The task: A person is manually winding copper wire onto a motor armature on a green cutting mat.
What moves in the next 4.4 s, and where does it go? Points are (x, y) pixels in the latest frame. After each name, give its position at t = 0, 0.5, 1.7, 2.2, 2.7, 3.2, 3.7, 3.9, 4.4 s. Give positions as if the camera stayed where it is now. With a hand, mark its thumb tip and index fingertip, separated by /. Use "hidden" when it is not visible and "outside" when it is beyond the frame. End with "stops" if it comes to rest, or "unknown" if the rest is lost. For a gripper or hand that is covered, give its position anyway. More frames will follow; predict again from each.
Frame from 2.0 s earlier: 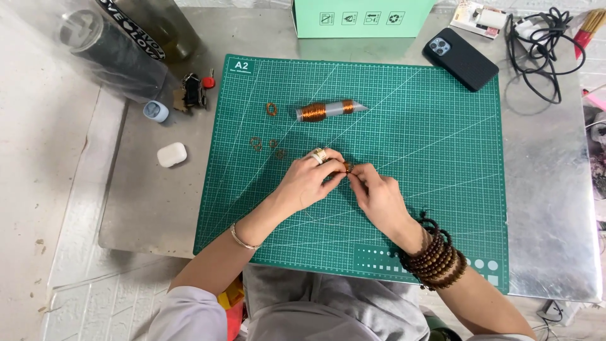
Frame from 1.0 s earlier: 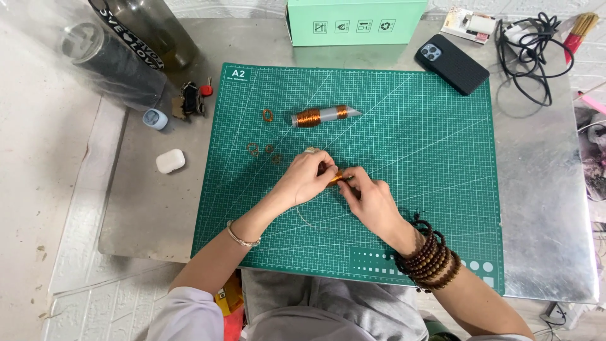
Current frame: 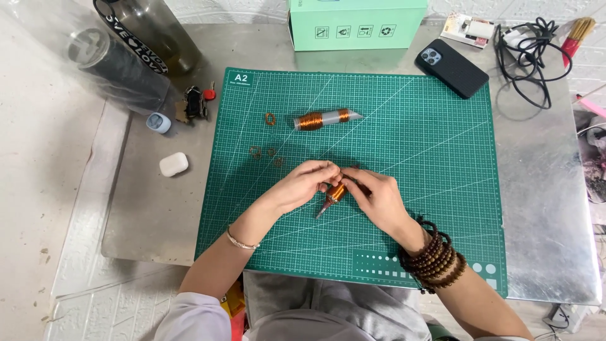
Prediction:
copper-wound motor armature with metal shaft: (336, 192) (335, 196) (348, 180) (349, 180) (348, 183) (352, 180) (353, 173) stops
left hand: (336, 167)/(341, 180) (339, 174)/(339, 184) (400, 292)/(396, 287) outside (350, 173)/(348, 169) (355, 194)/(351, 175) (346, 184)/(353, 162) stops
right hand: (345, 178)/(339, 172) (342, 182)/(340, 183) (359, 171)/(358, 169) (359, 174)/(357, 173) (356, 182)/(353, 180) (364, 192)/(361, 184) (367, 181)/(365, 175) (357, 181)/(361, 179) (363, 182)/(365, 184)

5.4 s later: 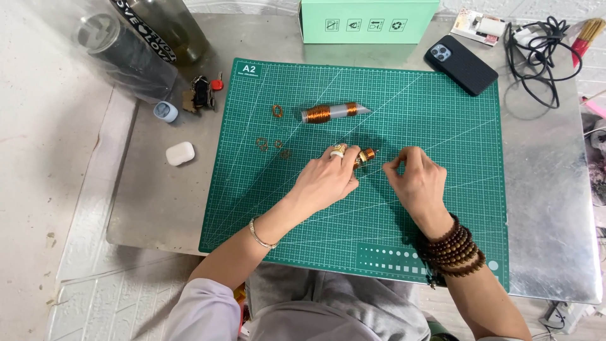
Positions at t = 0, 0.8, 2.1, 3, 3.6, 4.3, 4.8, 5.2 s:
copper-wound motor armature with metal shaft: (355, 162) (335, 147) (312, 144) (319, 154) (341, 172) (351, 173) stops
thin strand of copper wire: (376, 164) (379, 153) (434, 141) hidden hidden hidden hidden hidden
left hand: (349, 172)/(354, 154) (330, 158)/(335, 139) (313, 156)/(314, 139) (321, 166)/(321, 157) (347, 180)/(345, 164) (359, 183)/(358, 167) (353, 177)/(354, 169) (345, 170)/(348, 168)
right hand: (401, 160)/(402, 161) (417, 151)/(421, 152) (482, 143)/(483, 145) (518, 149)/(525, 128) (356, 180)/(354, 170) (364, 176)/(363, 176) stops

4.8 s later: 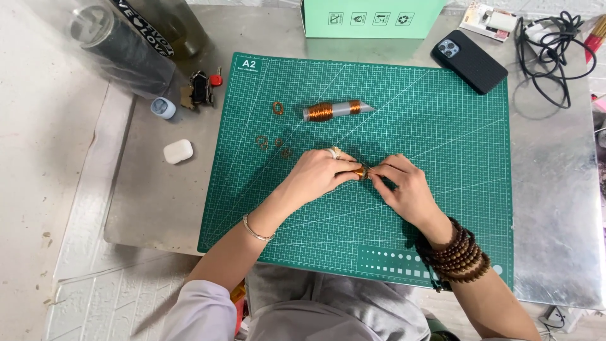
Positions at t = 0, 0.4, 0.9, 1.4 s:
left hand: (358, 177)/(359, 170) (350, 171)/(353, 168) (346, 168)/(348, 166) (342, 170)/(349, 162)

